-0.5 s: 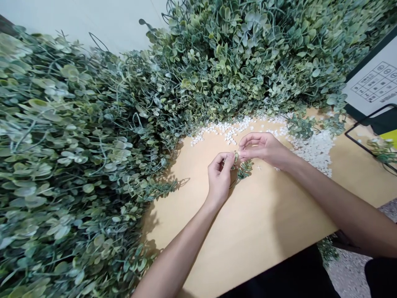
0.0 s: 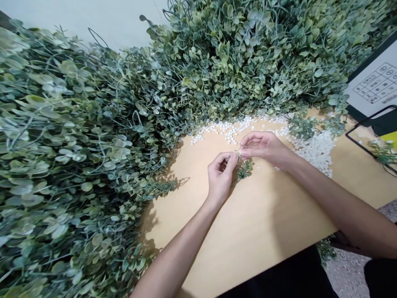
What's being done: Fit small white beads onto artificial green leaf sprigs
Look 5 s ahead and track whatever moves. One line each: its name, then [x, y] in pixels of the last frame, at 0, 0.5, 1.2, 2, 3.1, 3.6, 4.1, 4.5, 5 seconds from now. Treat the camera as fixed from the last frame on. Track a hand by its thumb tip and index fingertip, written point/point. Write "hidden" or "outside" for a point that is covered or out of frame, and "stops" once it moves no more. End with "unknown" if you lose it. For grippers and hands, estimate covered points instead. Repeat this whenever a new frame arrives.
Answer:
small green leaf sprig: [244, 167] [244, 166] [244, 168] [243, 169] [235, 161] [236, 160] [235, 165] [238, 166] [235, 163]
small white bead: [239, 153] [239, 153] [237, 154] [234, 155] [230, 151] [236, 151] [230, 157] [235, 161] [224, 157]
left hand: [238, 155]/[239, 157] [237, 154]/[237, 156] [236, 155]/[237, 158] [235, 155]/[236, 159] [233, 153]/[224, 151] [251, 163]/[238, 151] [243, 158]/[236, 161] [251, 165]/[240, 166] [245, 157]/[235, 156]
right hand: [243, 154]/[243, 146] [240, 157]/[242, 147] [237, 158]/[241, 151] [236, 159]/[240, 154] [265, 129]/[260, 129] [270, 130]/[260, 129] [265, 130]/[259, 130] [265, 131]/[255, 130] [261, 132]/[254, 134]

